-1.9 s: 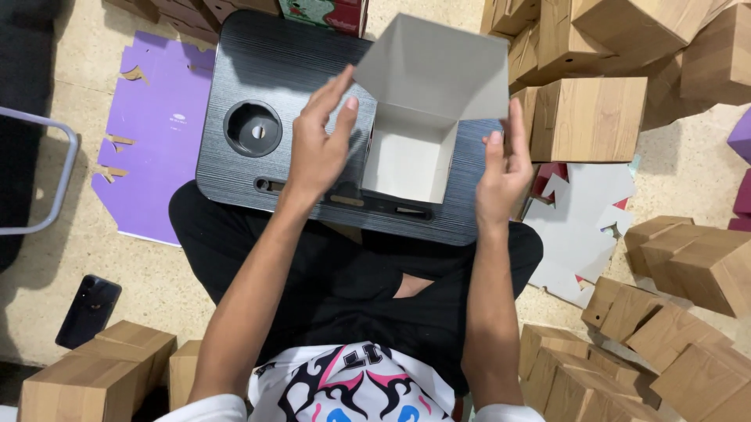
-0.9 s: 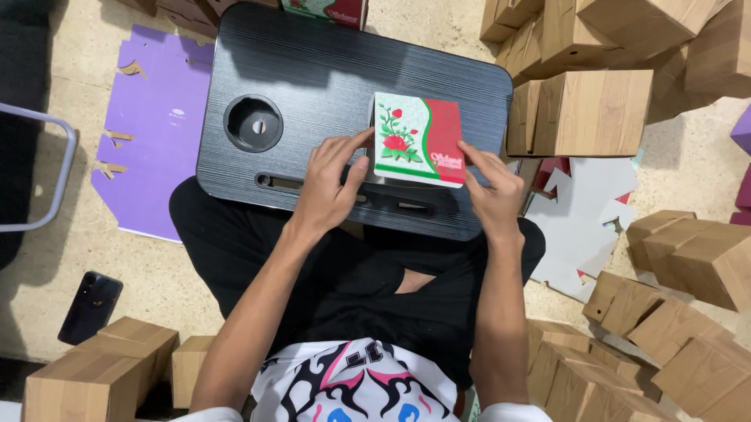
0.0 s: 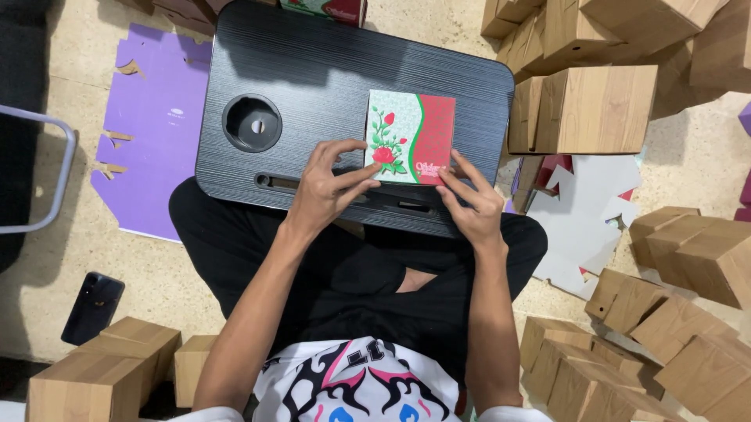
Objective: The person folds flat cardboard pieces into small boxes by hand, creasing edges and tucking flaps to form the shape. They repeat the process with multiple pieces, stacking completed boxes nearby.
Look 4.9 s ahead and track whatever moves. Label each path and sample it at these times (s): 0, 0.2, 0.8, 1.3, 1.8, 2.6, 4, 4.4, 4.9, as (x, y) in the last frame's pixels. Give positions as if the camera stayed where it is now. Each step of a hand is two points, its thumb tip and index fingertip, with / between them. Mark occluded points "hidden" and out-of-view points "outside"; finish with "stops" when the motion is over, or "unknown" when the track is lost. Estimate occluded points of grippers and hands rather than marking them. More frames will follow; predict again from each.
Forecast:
red and green floral box: (411, 140) (411, 138) (409, 138) (410, 143) (397, 151) hidden hidden hidden outside
left hand: (376, 179)/(379, 168) (375, 176)/(380, 165) (365, 145)/(364, 107) (371, 151)/(364, 104) (358, 151)/(355, 103) (345, 168)/(347, 141) (349, 166)/(345, 159) stops
right hand: (439, 185)/(440, 173) (440, 185)/(441, 170) (449, 141)/(454, 113) (472, 154)/(463, 106) (398, 234)/(451, 130) unknown

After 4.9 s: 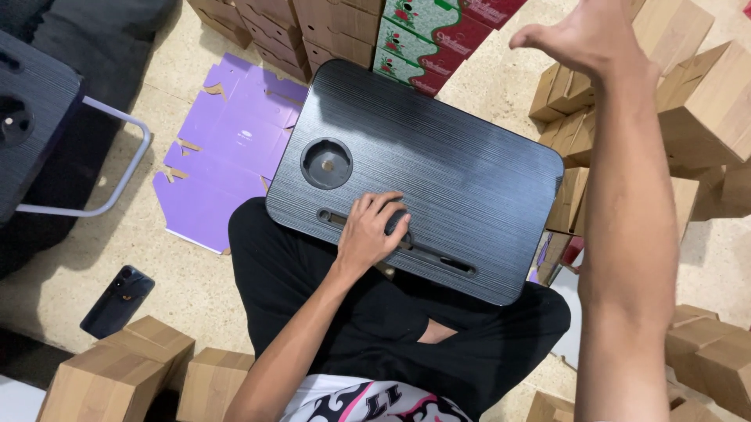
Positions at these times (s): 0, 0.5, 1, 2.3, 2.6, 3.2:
flat floral box blank with white back: (568, 302) (568, 302) (568, 302) (597, 307) (595, 308) (609, 321)

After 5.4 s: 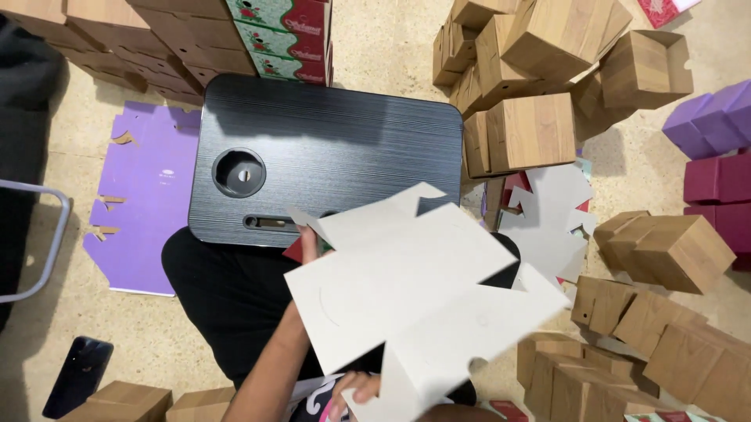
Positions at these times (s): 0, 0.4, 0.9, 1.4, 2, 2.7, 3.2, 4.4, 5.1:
flat floral box blank with white back: (399, 287) (371, 275) (350, 260) (364, 256) (369, 244) (366, 227) (367, 220) (372, 225) (372, 225)
left hand: (321, 226)/(374, 229) (310, 209)/(345, 222) (303, 214)/(325, 217) (309, 274)/(338, 238) (315, 187)/(286, 154) (379, 184)/(352, 127) (365, 155)/(343, 107) (346, 141)/(343, 135) (351, 144)/(352, 135)

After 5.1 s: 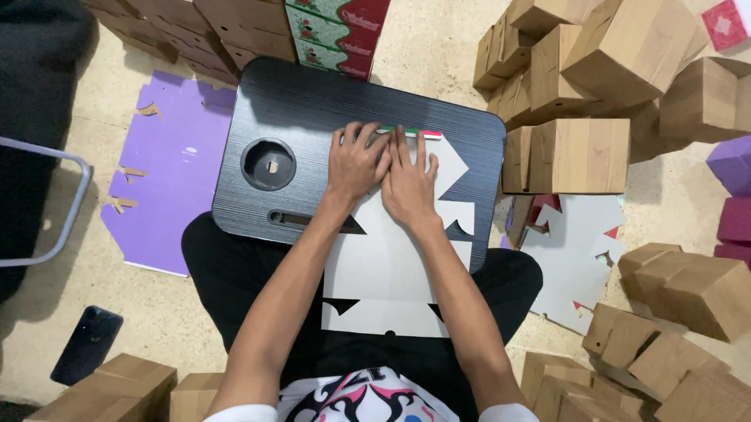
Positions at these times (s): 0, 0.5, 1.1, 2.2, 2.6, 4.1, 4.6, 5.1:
left hand: (387, 146)/(389, 137) (383, 142)/(385, 132) (408, 181)/(415, 161) (409, 183)/(439, 162) (417, 170)/(428, 137) (377, 154)/(361, 124) (350, 137)/(357, 127) (380, 145)/(385, 143)
right hand: (387, 173)/(389, 134) (393, 165)/(394, 134) (435, 163)/(438, 140) (475, 173)/(481, 150) (429, 177)/(422, 157) (391, 189)/(392, 159) (376, 195)/(374, 161) (382, 194)/(394, 153)

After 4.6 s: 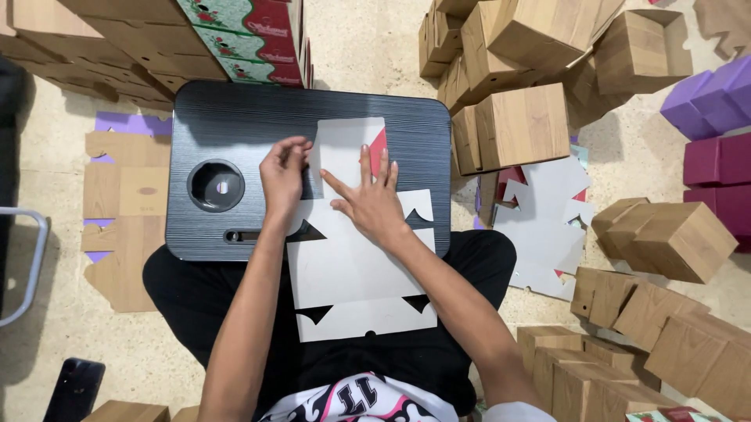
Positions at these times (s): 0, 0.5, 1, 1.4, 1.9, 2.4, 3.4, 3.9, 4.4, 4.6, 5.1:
left hand: (294, 148)/(301, 137) (327, 151)/(331, 149) (327, 170)/(324, 164) (327, 194)/(333, 188) (336, 197)/(330, 184) (327, 170)/(286, 144) (310, 167)/(306, 162) (313, 184)/(331, 176) (346, 207)/(340, 160) (353, 208)/(341, 159) (360, 233)/(352, 170)
right hand: (330, 201)/(323, 168) (335, 199)/(340, 157) (347, 191)/(338, 166) (350, 191)/(340, 165) (371, 177)/(396, 143) (394, 164)/(410, 148) (418, 152)/(419, 152) (379, 186)/(367, 170) (336, 182)/(339, 153) (369, 176)/(366, 148) (421, 173)/(424, 144)

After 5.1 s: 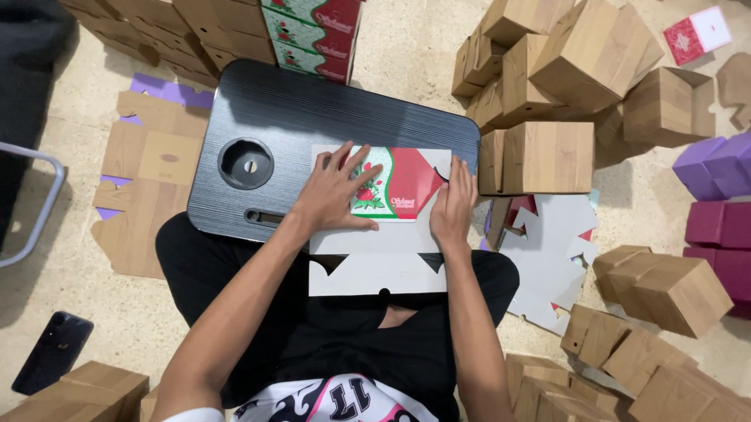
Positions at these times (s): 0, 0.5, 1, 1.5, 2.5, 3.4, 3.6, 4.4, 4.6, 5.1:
flat floral box blank with white back: (383, 219) (382, 218) (388, 200) stops
left hand: (379, 231)/(381, 170) (387, 167)/(386, 137) (399, 203)/(403, 169) (419, 218)/(421, 185) (395, 180)/(398, 156) (387, 189)/(401, 169) (389, 188)/(403, 169) (325, 167)/(294, 137) (354, 170)/(350, 145) (363, 162)/(361, 162)
right hand: (446, 184)/(453, 157) (448, 184)/(458, 162) (448, 192)/(457, 175) (446, 196)/(462, 174) (398, 205)/(411, 173) (409, 181)/(414, 159) (397, 197)/(411, 173) (380, 199)/(399, 171) stops

